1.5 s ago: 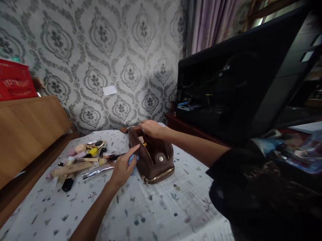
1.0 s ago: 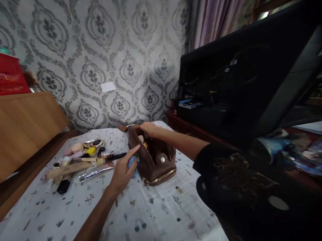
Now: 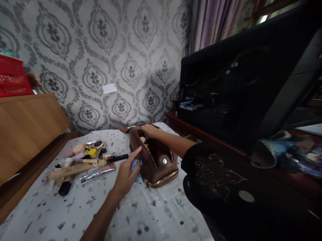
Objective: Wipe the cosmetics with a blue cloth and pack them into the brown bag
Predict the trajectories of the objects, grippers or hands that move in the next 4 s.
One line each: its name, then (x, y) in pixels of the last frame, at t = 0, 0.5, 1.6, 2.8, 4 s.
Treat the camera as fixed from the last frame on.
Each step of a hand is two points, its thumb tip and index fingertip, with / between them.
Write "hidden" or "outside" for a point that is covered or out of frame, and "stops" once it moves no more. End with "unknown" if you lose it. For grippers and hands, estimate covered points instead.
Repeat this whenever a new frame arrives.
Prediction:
blue cloth: (136, 166) (130, 171) hidden (100, 182) (98, 192)
dark bottle with silver cap: hidden hidden hidden (109, 174) (108, 190)
left hand: (140, 163)/(140, 148) (134, 168)/(134, 153) (102, 152)/(99, 153) (106, 182)/(106, 170) (103, 184)/(108, 177)
right hand: (146, 135)/(143, 133) (141, 135)/(143, 138) (115, 190)/(113, 190) (117, 176)/(118, 171) (111, 191)/(113, 180)

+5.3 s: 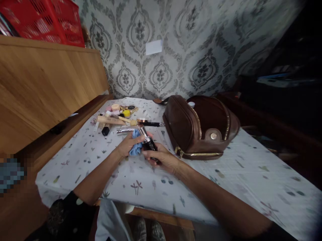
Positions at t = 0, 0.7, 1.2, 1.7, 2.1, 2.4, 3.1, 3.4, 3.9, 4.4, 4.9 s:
blue cloth: (135, 145) (140, 145) (138, 145) (138, 142) (139, 142) (136, 145) (134, 143) (137, 142) (136, 141) (139, 144) (144, 142)
dark bottle with silver cap: (150, 145) (150, 141) (149, 141) (151, 142) (147, 143) (147, 149) (143, 144) (146, 139) (146, 139) (145, 134) (152, 141)
left hand: (146, 136)/(149, 137) (150, 137)/(152, 138) (147, 135)/(151, 136) (139, 126)/(146, 130) (144, 130)/(145, 131) (143, 129)/(142, 134) (138, 124)/(138, 130) (142, 127)/(144, 129) (144, 130)/(143, 127) (149, 136)/(149, 132) (149, 134)/(149, 141)
right hand: (142, 153)/(144, 151) (142, 151)/(148, 150) (143, 146)/(145, 143) (147, 139)/(147, 145) (141, 150)/(148, 142) (142, 147)/(143, 150) (143, 144)/(145, 147) (146, 141)/(147, 143) (145, 143)/(148, 143) (147, 139)/(145, 144) (151, 135)/(152, 137)

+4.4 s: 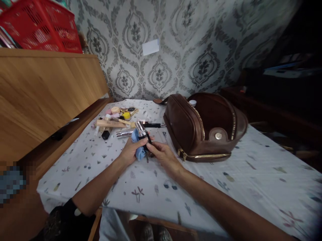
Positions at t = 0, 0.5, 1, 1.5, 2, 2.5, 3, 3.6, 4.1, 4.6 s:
blue cloth: (138, 147) (144, 145) (143, 152) (140, 156) (137, 149) (129, 143) (135, 144) (142, 147) (155, 137) (179, 130)
dark bottle with silver cap: (144, 137) (151, 143) (153, 146) (153, 144) (148, 143) (142, 137) (157, 134) (159, 133) (208, 97) (226, 92)
left hand: (148, 139)/(148, 134) (148, 136)/(150, 144) (146, 133)/(154, 140) (149, 136)/(154, 143) (136, 131)/(142, 136) (129, 128)/(132, 129) unknown
right hand: (146, 142)/(145, 148) (150, 138)/(152, 140) (154, 136)/(160, 138) (158, 134)/(160, 133) (156, 137)/(158, 136) (157, 138)/(157, 133) (164, 130)/(165, 131) (167, 128)/(168, 127) (218, 91)/(219, 92) (246, 82)/(248, 86)

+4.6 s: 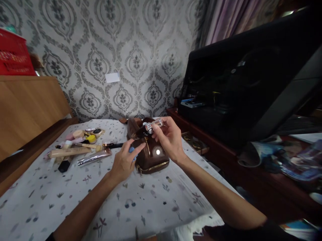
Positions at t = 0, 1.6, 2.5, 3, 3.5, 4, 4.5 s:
blue cloth: (132, 151) hidden hidden hidden (141, 139) stops
left hand: (131, 155)/(143, 143) (142, 143)/(145, 140) (141, 142)/(145, 141) (143, 140)/(144, 135) (143, 132)/(143, 129) (145, 132)/(146, 128) (145, 139)/(147, 125)
right hand: (153, 125)/(156, 125) (154, 123)/(154, 120) (151, 126)/(149, 124) (149, 124)/(148, 122) stops

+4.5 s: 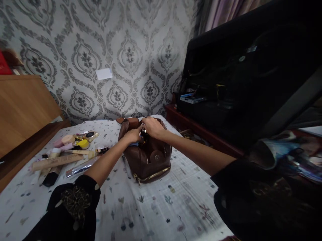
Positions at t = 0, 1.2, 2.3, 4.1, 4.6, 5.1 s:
blue cloth: (136, 143) (137, 142) (98, 176) (94, 134) (98, 136) (95, 145)
square foundation bottle with black cap: (90, 135) (90, 135) (90, 135) hidden (101, 137) (102, 141)
left hand: (141, 141)/(143, 125) (145, 144)/(144, 126) (98, 164)/(102, 161) (98, 135)/(88, 131) (101, 135)/(97, 132) (103, 137)/(100, 139)
right hand: (143, 125)/(142, 124) (146, 123)/(142, 122) (102, 190)/(105, 195) (100, 179)/(97, 178) stops

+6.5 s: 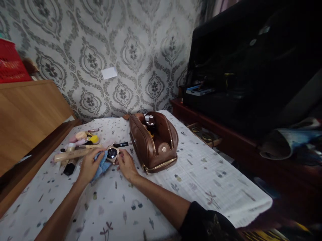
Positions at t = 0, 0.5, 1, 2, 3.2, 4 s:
blue cloth: (102, 165) (102, 166) (108, 168) (105, 172) (113, 173) (109, 171)
square foundation bottle with black cap: (112, 155) (112, 154) (114, 155) (116, 167) (121, 171) (121, 165)
left hand: (105, 153)/(107, 151) (107, 150)/(107, 148) (110, 152)/(112, 152) (110, 153)/(114, 151) (119, 181)/(120, 164) (118, 165)/(118, 160)
right hand: (117, 154)/(116, 151) (118, 153)/(116, 151) (113, 156)/(115, 159) (111, 171)/(112, 165) (118, 161)/(118, 160) (121, 163)/(118, 158)

